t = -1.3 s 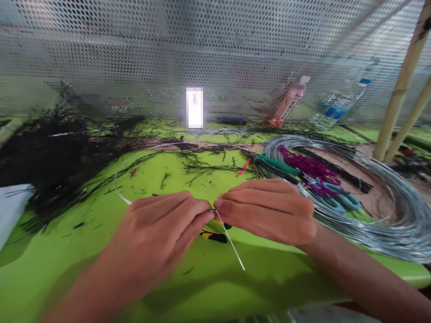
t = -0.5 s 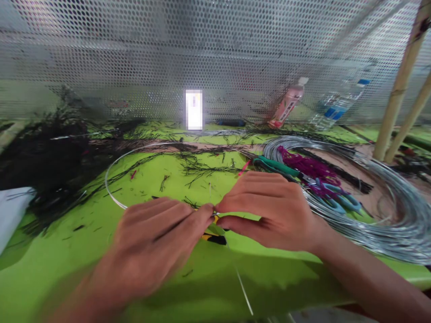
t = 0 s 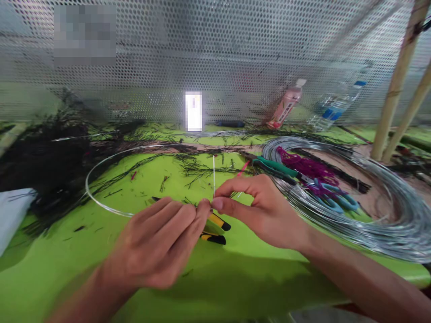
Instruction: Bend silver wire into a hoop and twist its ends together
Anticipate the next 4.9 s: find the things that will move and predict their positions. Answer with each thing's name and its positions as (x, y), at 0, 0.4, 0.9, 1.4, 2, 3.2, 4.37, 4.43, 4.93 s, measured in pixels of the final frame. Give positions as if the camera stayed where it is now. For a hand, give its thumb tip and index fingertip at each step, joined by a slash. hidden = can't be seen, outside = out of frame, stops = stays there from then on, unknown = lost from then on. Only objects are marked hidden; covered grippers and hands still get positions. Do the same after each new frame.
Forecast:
silver wire hoop: (168, 181) (175, 178) (169, 180) (172, 177) (182, 178) (198, 180) stops
left hand: (201, 214)/(212, 215) (204, 213)/(206, 213) (202, 221)/(212, 217) (198, 218)/(208, 211) (206, 211)/(205, 206) (206, 200)/(208, 217) (213, 215)/(213, 217) (211, 215)/(213, 216) (212, 216)/(212, 227)
right hand: (209, 201)/(212, 211) (221, 215)/(215, 208) (215, 210)/(216, 214) (212, 212)/(211, 209) (217, 209)/(215, 209) (214, 208)/(217, 205) (223, 211)/(220, 210) (224, 209)/(220, 209) (223, 205)/(219, 204)

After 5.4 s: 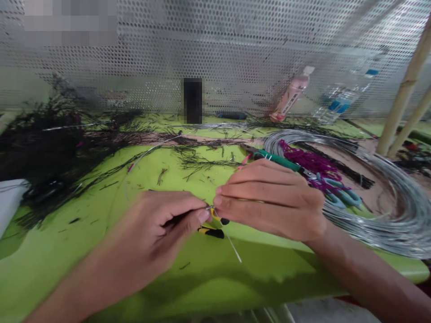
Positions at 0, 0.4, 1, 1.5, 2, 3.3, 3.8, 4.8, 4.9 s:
left hand: (207, 210)/(188, 232) (209, 210)/(189, 232) (204, 206)/(184, 231) (204, 205)/(191, 228) (204, 206)/(199, 224) (203, 207)/(195, 229) (204, 209)/(200, 223) (205, 210)/(193, 233) (206, 209)/(193, 232)
right hand: (221, 210)/(220, 215) (218, 206)/(221, 209) (214, 202)/(214, 201) (216, 204)/(211, 200) (220, 202)/(210, 206) (215, 215)/(214, 219) (211, 203)/(209, 199) (222, 205)/(219, 209) (222, 205)/(220, 207)

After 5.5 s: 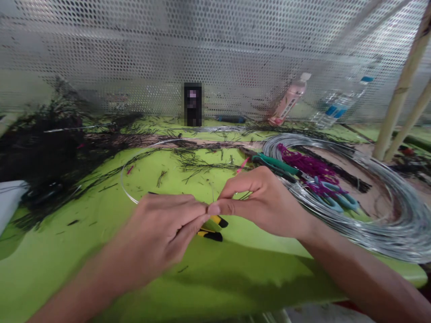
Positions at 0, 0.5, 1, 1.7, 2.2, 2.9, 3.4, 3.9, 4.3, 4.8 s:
silver wire hoop: (193, 175) (194, 176) (194, 175) (193, 175) (196, 176) (198, 177) (200, 177) (192, 176) (202, 179) (202, 181)
left hand: (205, 213)/(197, 230) (202, 209)/(188, 235) (201, 210)/(181, 232) (201, 213)/(177, 238) (205, 214)/(183, 240) (197, 220)/(204, 216) (202, 219)/(206, 230) unknown
right hand: (208, 212)/(218, 217) (214, 225)/(211, 221) (213, 210)/(211, 205) (221, 208)/(208, 207) (212, 217)/(215, 213) (213, 214)/(214, 211) (212, 215)/(215, 215) (214, 216)/(214, 211) (209, 223)/(208, 219) (206, 225)/(205, 220)

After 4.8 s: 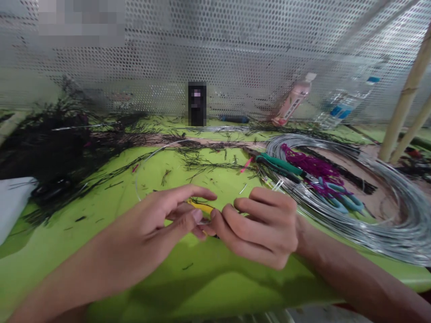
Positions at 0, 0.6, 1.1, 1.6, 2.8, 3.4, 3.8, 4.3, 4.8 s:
silver wire hoop: (208, 179) (205, 176) (204, 174) (202, 178) (206, 185) (193, 165) (202, 159) (204, 162) (196, 161)
yellow and black pliers: (203, 211) (203, 211) (203, 211) (203, 211) (203, 211) (203, 211) (205, 217) (216, 179) (224, 152)
left hand: (199, 213)/(209, 197) (209, 205)/(201, 174) (203, 211)/(215, 216) (205, 215)/(215, 217) (196, 227)/(203, 227) (158, 198)/(179, 198) (175, 184)/(186, 185) (193, 200)/(195, 196) (188, 210)/(182, 173)
right hand: (211, 222)/(211, 217) (217, 211)/(219, 207) (223, 201)/(224, 204) (216, 215)/(221, 216) (233, 268)/(206, 248) (254, 315)/(260, 311) (219, 232)/(226, 223) unknown

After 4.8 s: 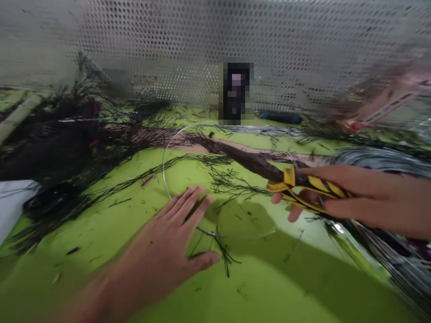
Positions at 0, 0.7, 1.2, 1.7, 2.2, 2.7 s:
silver wire hoop: (230, 179) (230, 182) (230, 183) (230, 182) (232, 184) (236, 188)
yellow and black pliers: (286, 181) (240, 191) (234, 191) (232, 189) (233, 191) (233, 194)
left hand: (213, 254)/(210, 196) (219, 257)/(216, 196) (218, 262)/(218, 199) (219, 258)/(219, 197) (218, 263)/(217, 198) (215, 256)/(218, 202)
right hand: (305, 199)/(282, 184) (257, 176)/(233, 179) (242, 179)/(227, 180) (240, 168)/(227, 178) (241, 173)/(229, 179) (252, 173)/(229, 183)

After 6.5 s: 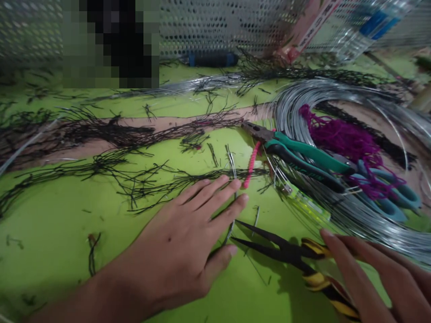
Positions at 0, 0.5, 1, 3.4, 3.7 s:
silver wire hoop: (114, 211) (109, 217) (101, 214) (148, 278) (166, 280)
yellow and black pliers: hidden hidden (310, 272) (321, 314) (321, 314)
left hand: (236, 246)/(249, 198) (237, 235)/(252, 205) (235, 236)/(250, 202) outside outside

